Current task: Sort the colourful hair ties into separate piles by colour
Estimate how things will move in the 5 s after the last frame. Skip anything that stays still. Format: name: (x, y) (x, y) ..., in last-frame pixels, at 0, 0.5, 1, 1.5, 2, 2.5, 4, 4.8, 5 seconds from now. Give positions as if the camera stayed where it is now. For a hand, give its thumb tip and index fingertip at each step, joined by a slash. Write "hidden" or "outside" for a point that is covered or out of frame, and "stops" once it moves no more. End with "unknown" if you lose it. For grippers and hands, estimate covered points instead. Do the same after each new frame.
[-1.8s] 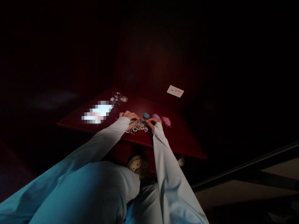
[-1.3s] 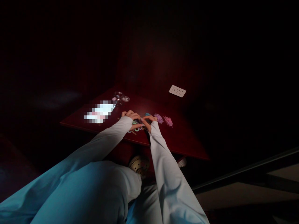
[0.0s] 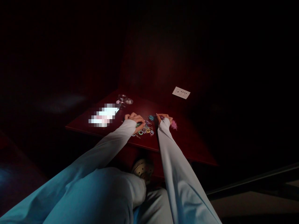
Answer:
left hand: (145, 124)/(144, 125) (144, 123)/(144, 124) (143, 123)/(143, 124) (143, 123)/(143, 125) (142, 122)/(142, 124) (142, 123)/(143, 124) (139, 120)/(138, 122) (142, 121)/(140, 123) (141, 121)/(140, 124)
right hand: (156, 112)/(156, 116) (157, 116)/(156, 119) (148, 126)/(149, 127) (147, 126)/(148, 127) (146, 125)/(147, 127) (148, 122)/(148, 124) unknown

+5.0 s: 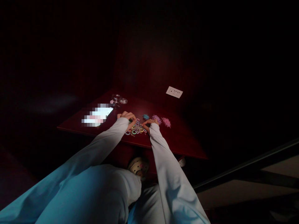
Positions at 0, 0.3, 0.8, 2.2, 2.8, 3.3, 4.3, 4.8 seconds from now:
purple hair tie: hidden hidden hidden hidden (142, 121) (142, 121) (149, 115) hidden
left hand: (135, 120)/(134, 122) (136, 119)/(134, 123) (136, 120)/(134, 122) (136, 121)/(138, 121) (140, 118)/(139, 121) (140, 119)/(140, 121) (140, 117)/(139, 120) (142, 119)/(141, 122)
right hand: (140, 122)/(141, 125) (140, 121)/(141, 125) (142, 124)/(141, 124) (143, 122)/(144, 123) (142, 121)/(142, 122) (142, 119)/(143, 122) (148, 115)/(148, 117) (147, 122)/(147, 121)

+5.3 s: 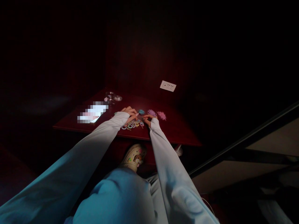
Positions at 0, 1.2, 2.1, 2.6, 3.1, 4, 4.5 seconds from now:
purple hair tie: hidden hidden (140, 117) (140, 117) (145, 110) hidden hidden
left hand: (138, 115)/(136, 121) (136, 113)/(134, 119) (138, 118)/(137, 119) (139, 116)/(138, 118) (135, 110)/(135, 112) (134, 111)/(135, 115) (136, 112)/(134, 119)

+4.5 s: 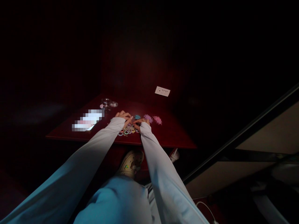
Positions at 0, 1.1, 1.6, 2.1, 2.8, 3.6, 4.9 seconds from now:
purple hair tie: hidden hidden (133, 120) (136, 121) (141, 119) hidden hidden
left hand: (132, 117)/(130, 124) (133, 115)/(130, 123) (131, 117)/(131, 120) (133, 120)/(132, 122) (131, 116)/(132, 116) (116, 104)/(122, 112) (111, 100)/(121, 110)
right hand: (133, 124)/(132, 123) (134, 124)/(134, 124) (137, 122)/(136, 122) (136, 121)/(135, 121) (139, 118)/(139, 119) (145, 121)/(144, 122) (140, 122)/(139, 125)

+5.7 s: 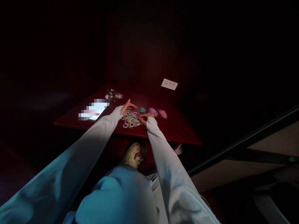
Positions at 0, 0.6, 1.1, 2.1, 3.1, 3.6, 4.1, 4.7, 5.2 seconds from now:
left hand: (130, 96)/(136, 109) (130, 99)/(133, 109) (139, 115)/(139, 115) (136, 108)/(137, 110) (129, 100)/(132, 108) (128, 98)/(132, 107) (127, 97)/(132, 109) (133, 103)/(132, 113) (134, 102)/(132, 114)

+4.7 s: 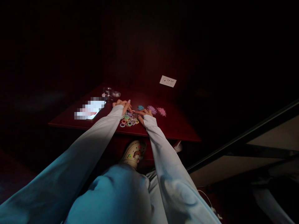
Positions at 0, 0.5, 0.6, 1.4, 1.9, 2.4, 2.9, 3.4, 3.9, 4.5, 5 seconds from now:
purple hair tie: hidden hidden hidden hidden hidden (134, 113) (134, 112) (138, 111) (138, 111) (138, 111) (145, 107)
left hand: (131, 101)/(130, 111) (131, 100)/(130, 112) (131, 101)/(131, 112) (131, 101)/(132, 113) (134, 107)/(132, 113) (134, 111)/(133, 112) (135, 111)/(133, 113) (136, 110)/(138, 109) (136, 109)/(135, 113) (136, 110)/(136, 113) (132, 105)/(133, 108)
right hand: (138, 116)/(134, 114) (141, 114)/(137, 115) (140, 115)/(137, 114) (138, 115)/(138, 115) (140, 115)/(140, 114) (139, 116)/(139, 114) (139, 115)/(139, 116) (138, 113)/(139, 114) (138, 111)/(137, 112) (138, 111)/(138, 113) (144, 106)/(144, 108)

